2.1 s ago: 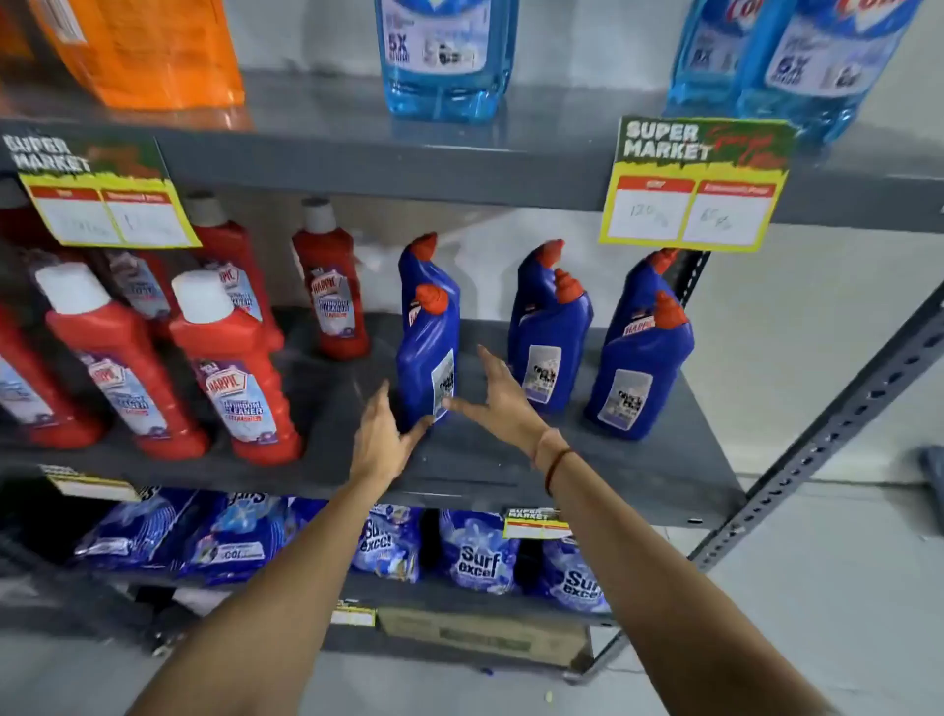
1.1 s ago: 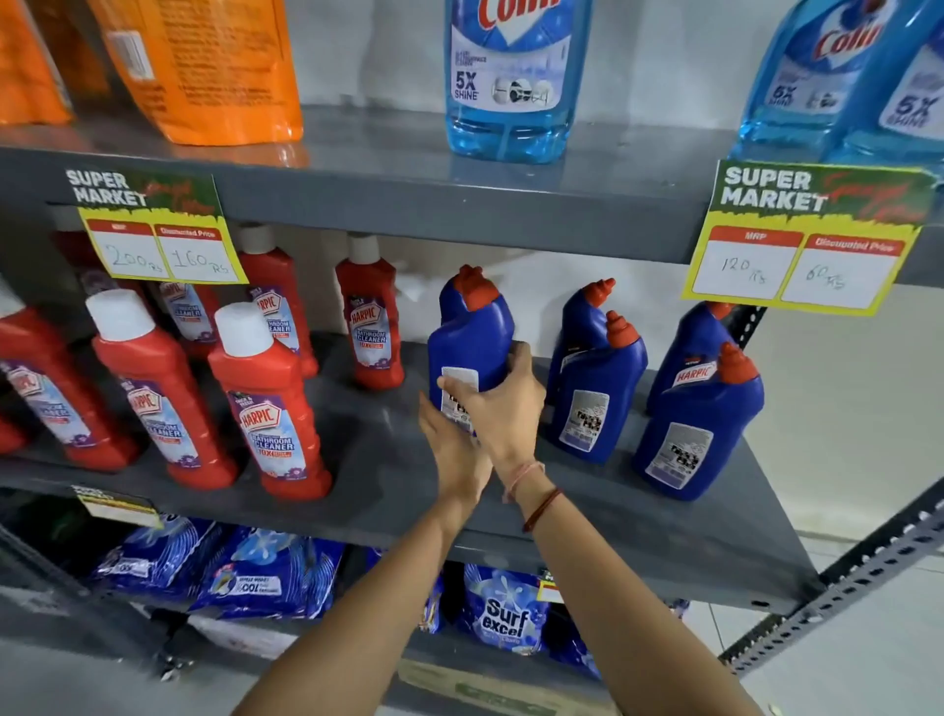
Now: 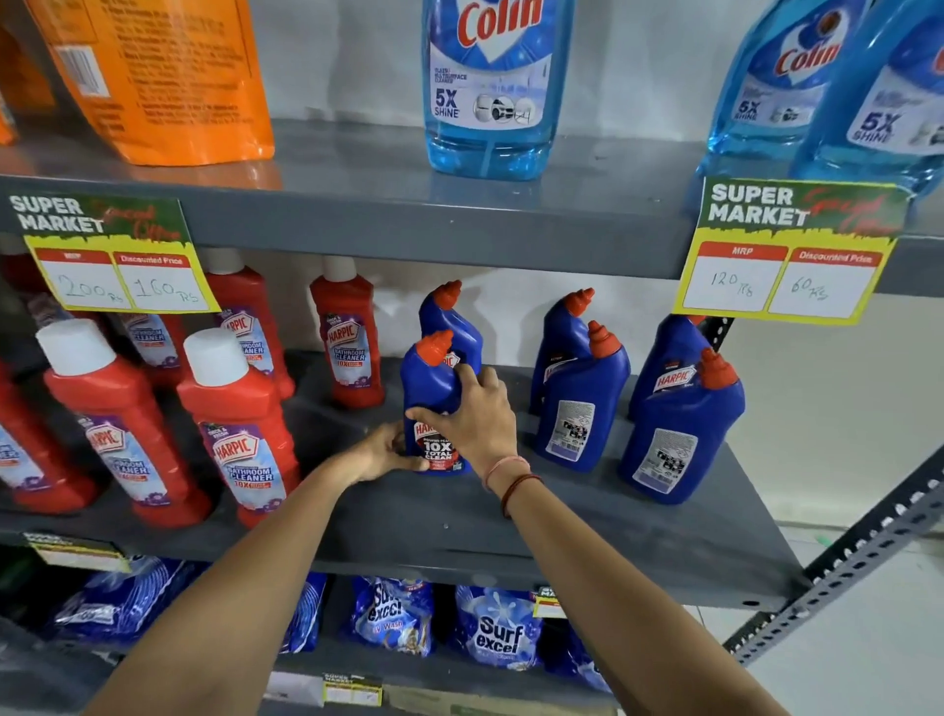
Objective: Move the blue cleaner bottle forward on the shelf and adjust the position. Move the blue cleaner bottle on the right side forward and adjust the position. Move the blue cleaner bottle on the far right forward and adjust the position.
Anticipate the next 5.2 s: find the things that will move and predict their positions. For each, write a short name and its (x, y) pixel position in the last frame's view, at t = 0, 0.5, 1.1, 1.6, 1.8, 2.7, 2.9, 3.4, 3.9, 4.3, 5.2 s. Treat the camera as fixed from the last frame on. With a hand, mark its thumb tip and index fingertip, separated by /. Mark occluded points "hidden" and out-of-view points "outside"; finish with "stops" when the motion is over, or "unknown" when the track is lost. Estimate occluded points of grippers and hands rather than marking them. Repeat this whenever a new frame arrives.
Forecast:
blue Harpic cleaner bottle: (581, 403) (581, 403) (583, 399) (576, 372) (584, 394) (580, 419) stops
blue Harpic cleaner bottle: (681, 433) (681, 433) (681, 433) (681, 433) (681, 433) (681, 433) (681, 433) (694, 423) (734, 412) (728, 429) (740, 466)
left hand: (430, 469)/(430, 436) (434, 465)/(418, 454) (567, 468)/(554, 424) (593, 406)/(606, 398) (587, 454)/(576, 419) (574, 464)/(548, 454) (641, 486)/(633, 461) (703, 523)/(652, 460) (719, 480)/(718, 444) (697, 485)/(702, 449) (706, 534)/(682, 512)
right hand: (409, 409)/(455, 369) (523, 395)/(562, 377) (564, 410)/(602, 390) (553, 386)/(596, 383) (572, 403)/(614, 364) (685, 428)/(706, 419) (727, 425)/(764, 421) (680, 422)/(713, 413) (713, 433)/(756, 387) (704, 433)/(744, 414) (754, 508)/(758, 491)

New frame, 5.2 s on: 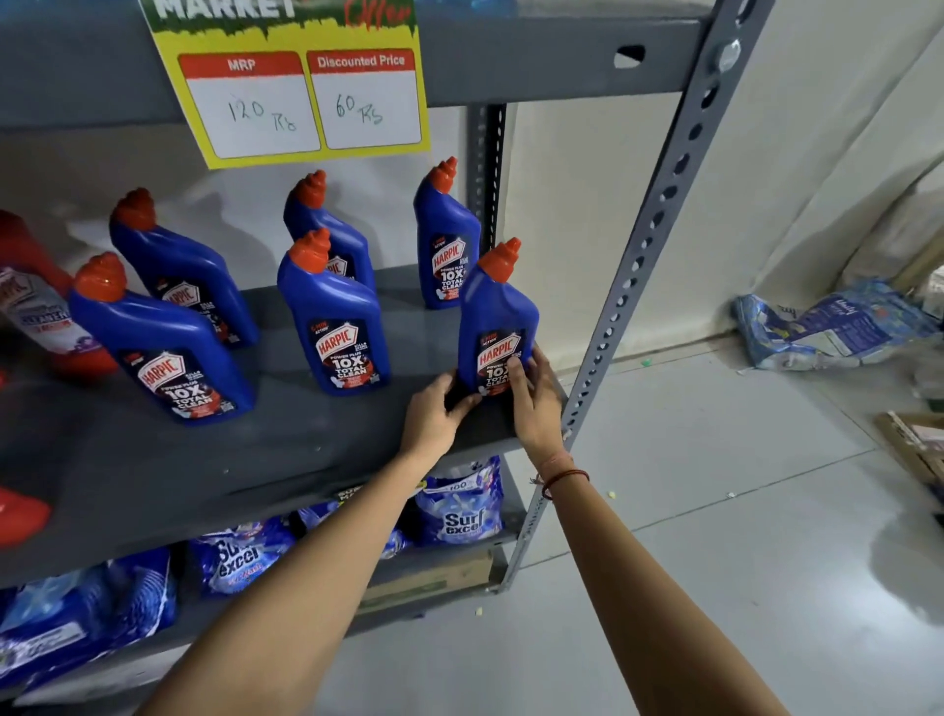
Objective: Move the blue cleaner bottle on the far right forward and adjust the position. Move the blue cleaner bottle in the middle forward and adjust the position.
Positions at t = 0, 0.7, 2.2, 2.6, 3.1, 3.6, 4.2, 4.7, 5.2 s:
blue Harpic cleaner bottle: (162, 350) (162, 350) (162, 350) (162, 350) (162, 350) (162, 350) (154, 365) (152, 411) (150, 419)
blue Harpic cleaner bottle: (333, 320) (333, 320) (346, 367) (348, 378) stops
blue Harpic cleaner bottle: (496, 326) (500, 352) stops
left hand: (481, 396)/(465, 382) (481, 422)/(466, 413) (339, 425)/(318, 394) (340, 439)/(325, 415) (345, 445)/(328, 417) (145, 415)/(123, 395) (146, 415)/(140, 397) (156, 488)/(134, 452) (158, 498)/(136, 464)
right hand: (512, 360)/(520, 344) (528, 396)/(536, 373) (365, 397)/(376, 372) (366, 410)/(378, 381) (371, 418)/(385, 398) (223, 450)/(244, 422) (183, 427)/(222, 373) (217, 468)/(230, 421) (214, 473)/(229, 429)

